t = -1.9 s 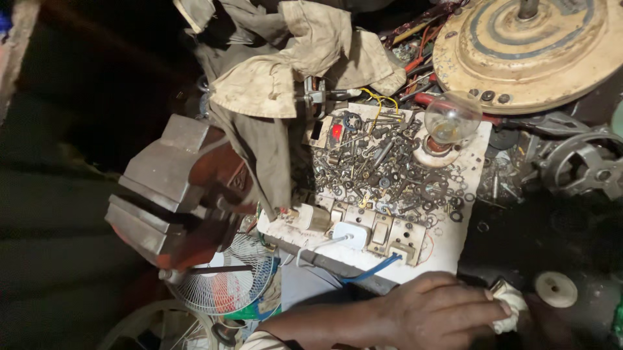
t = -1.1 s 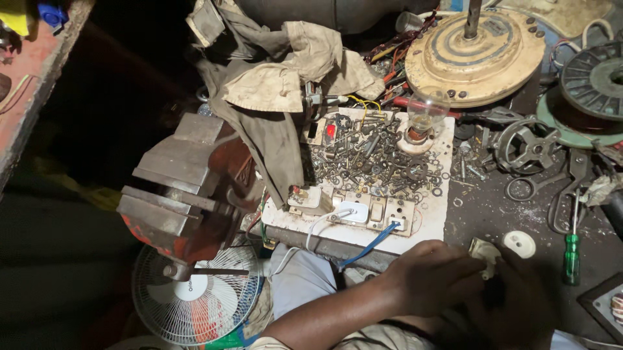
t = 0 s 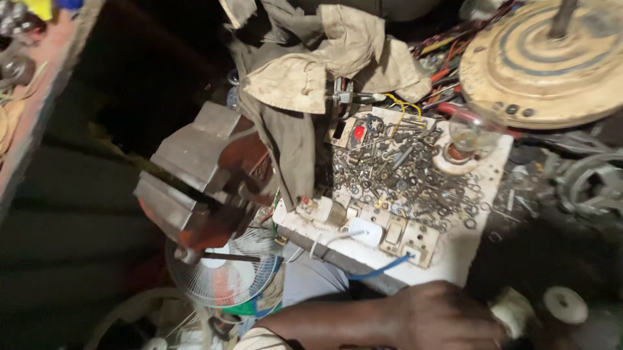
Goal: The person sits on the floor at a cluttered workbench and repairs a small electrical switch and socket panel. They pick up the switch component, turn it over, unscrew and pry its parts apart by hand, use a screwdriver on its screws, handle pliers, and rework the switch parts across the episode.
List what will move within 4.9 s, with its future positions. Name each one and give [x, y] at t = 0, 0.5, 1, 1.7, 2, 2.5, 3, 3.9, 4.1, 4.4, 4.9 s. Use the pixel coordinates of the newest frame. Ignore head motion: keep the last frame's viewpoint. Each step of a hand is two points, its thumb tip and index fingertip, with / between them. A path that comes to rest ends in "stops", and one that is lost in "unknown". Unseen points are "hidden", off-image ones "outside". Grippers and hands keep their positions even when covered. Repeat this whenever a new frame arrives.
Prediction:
cream plastic switch housing: [512, 311] [510, 285] [513, 292] [500, 298] [493, 301] [483, 305] [483, 277] [484, 265] [493, 272] [500, 283] [493, 273]
round white plastic gear: [566, 304] [566, 304] [566, 304] [566, 304] [566, 304] [566, 304] [566, 304] [504, 287] [510, 297] [523, 310] [518, 311]
grey and beige cloth: [290, 87] [290, 87] [263, 55] [278, 62] [285, 56] [282, 43] [267, 59] stops
left hand: [479, 347]/[500, 337] [345, 156]/[335, 141] [234, 46]/[225, 31] [261, 82]/[254, 72] [265, 79]/[265, 70] [248, 81]/[258, 69] [403, 291]/[415, 288] [466, 305]/[462, 245] [478, 313]/[487, 272] [479, 305]/[486, 260] [478, 294]/[499, 239]
right hand: [505, 309]/[530, 288] [492, 296]/[536, 283] [499, 290]/[536, 276] [511, 255]/[531, 237] [489, 265]/[507, 250] [477, 333]/[502, 326] [492, 308]/[553, 302] [485, 283]/[526, 256] [492, 291]/[534, 267] [500, 306]/[537, 282] [500, 307]/[530, 285]

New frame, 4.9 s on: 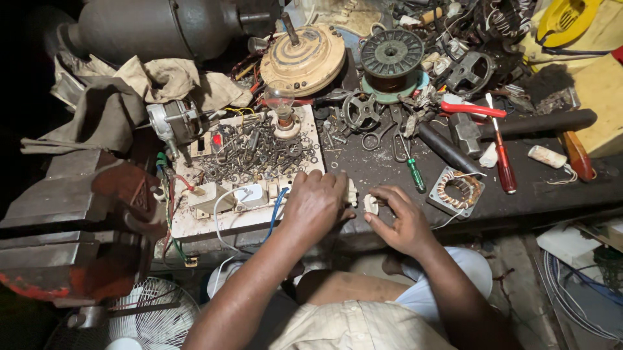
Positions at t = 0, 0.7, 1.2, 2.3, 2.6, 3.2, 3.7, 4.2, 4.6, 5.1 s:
cream plastic switch housing: [350, 193] [350, 194] [357, 201] [362, 202] [361, 200] [359, 200] [361, 200] [364, 200] stops
round white plastic gear: [371, 204] [368, 204] [368, 207] [376, 203] [390, 197] [372, 206] [372, 208] [376, 208] [379, 208] [383, 202]
left hand: [353, 215]/[342, 172] [344, 215]/[332, 192] [356, 219]/[347, 195] [357, 228]/[346, 197] [359, 227]/[345, 197] [360, 224]/[346, 197] [361, 224]/[347, 199] [362, 225]/[353, 191] [363, 223]/[355, 190] [362, 214]/[360, 183]
right hand: [368, 216]/[373, 191] [366, 221]/[367, 190] [366, 222]/[365, 194] [375, 218]/[378, 191] [386, 214]/[396, 187] [367, 220]/[386, 190] [366, 223]/[376, 197] [371, 219]/[380, 196] [373, 219]/[382, 194] [383, 216]/[392, 191]

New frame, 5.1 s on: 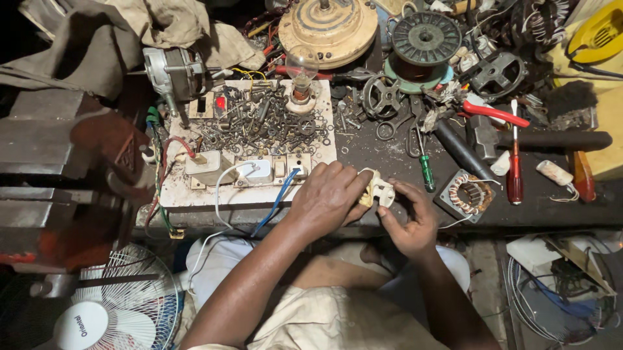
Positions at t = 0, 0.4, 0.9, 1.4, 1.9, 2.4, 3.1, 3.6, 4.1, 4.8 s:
cream plastic switch housing: [372, 189] [370, 178] [370, 177] [375, 180] [386, 180] [378, 187] [379, 195] stops
round white plastic gear: [386, 194] [402, 176] [389, 164] stops
left hand: [364, 204]/[368, 173] [364, 197]/[364, 163] [364, 196]/[367, 165] [368, 201]/[371, 168] [383, 217]/[371, 151] [373, 211]/[375, 159] [368, 217]/[374, 171] [377, 220]/[373, 170] [367, 213]/[376, 169] [370, 217]/[376, 171]
right hand: [382, 209]/[396, 185] [395, 189]/[412, 165] [379, 180]/[387, 173] [384, 184]/[393, 179] [405, 182]/[406, 174] [395, 187]/[394, 182] [402, 190]/[396, 204] [401, 191]/[395, 196] [407, 187]/[392, 200] [402, 191]/[394, 202]

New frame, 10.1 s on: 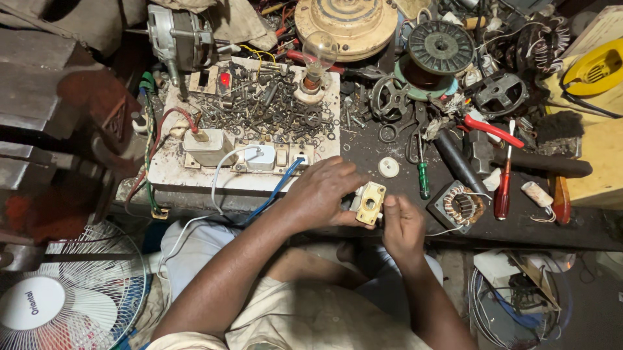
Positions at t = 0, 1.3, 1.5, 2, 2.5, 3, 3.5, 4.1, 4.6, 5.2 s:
cream plastic switch housing: [369, 203] [371, 205] [370, 204] [370, 192] [357, 196] [352, 195] [347, 195] [351, 194] [358, 196] [362, 198]
red-handled cutting pliers: [486, 127] [486, 127] [486, 127] [486, 127] [486, 127] [486, 127] [486, 127] [486, 127] [473, 123] [599, 111]
left hand: [367, 227]/[365, 179] [358, 225]/[368, 181] [360, 224]/[366, 180] [362, 217]/[366, 176] [355, 214]/[372, 170] [351, 215]/[344, 176] [341, 212]/[348, 177] [350, 210]/[343, 176] [358, 211]/[346, 178] [363, 214]/[349, 183]
right hand: [390, 197]/[383, 207] [384, 204]/[380, 200] [388, 199]/[379, 203] [390, 198]/[379, 201] [372, 198]/[367, 202] [373, 196]/[368, 193] [357, 199]/[357, 190] [390, 212]/[397, 201] [485, 122]/[485, 119] outside

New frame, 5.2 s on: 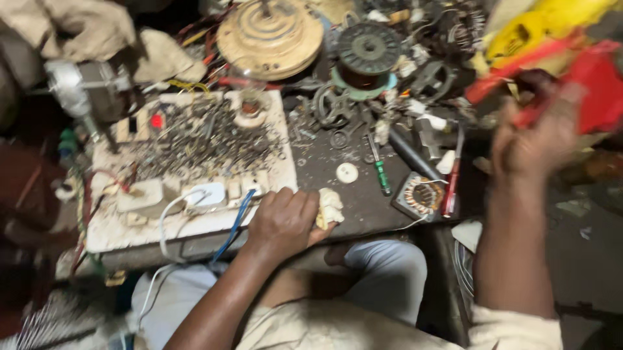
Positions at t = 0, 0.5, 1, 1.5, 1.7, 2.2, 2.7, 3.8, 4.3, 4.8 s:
cream plastic switch housing: [329, 208] [334, 216] [336, 216] [333, 220] [330, 221] [331, 221] [331, 214] [338, 221] stops
red-handled cutting pliers: [521, 83] [395, 237] [399, 226] [381, 220] [362, 222] [401, 217] [354, 207] [352, 179] stops
left hand: [333, 223]/[313, 195] [346, 231]/[314, 207] [347, 230]/[316, 207] [344, 234]/[311, 213] [344, 233]/[313, 214] [343, 233]/[311, 215] [342, 230]/[316, 201] [344, 243]/[328, 189] [341, 248]/[322, 208] [345, 253]/[320, 213]
right hand: [582, 78]/[557, 75] [389, 247]/[399, 231] [375, 228]/[392, 200] [373, 225]/[385, 198] [365, 230]/[372, 204] [378, 224]/[393, 198] [352, 218]/[358, 188] [359, 206]/[353, 213] [359, 205]/[358, 224] [356, 212]/[354, 219]

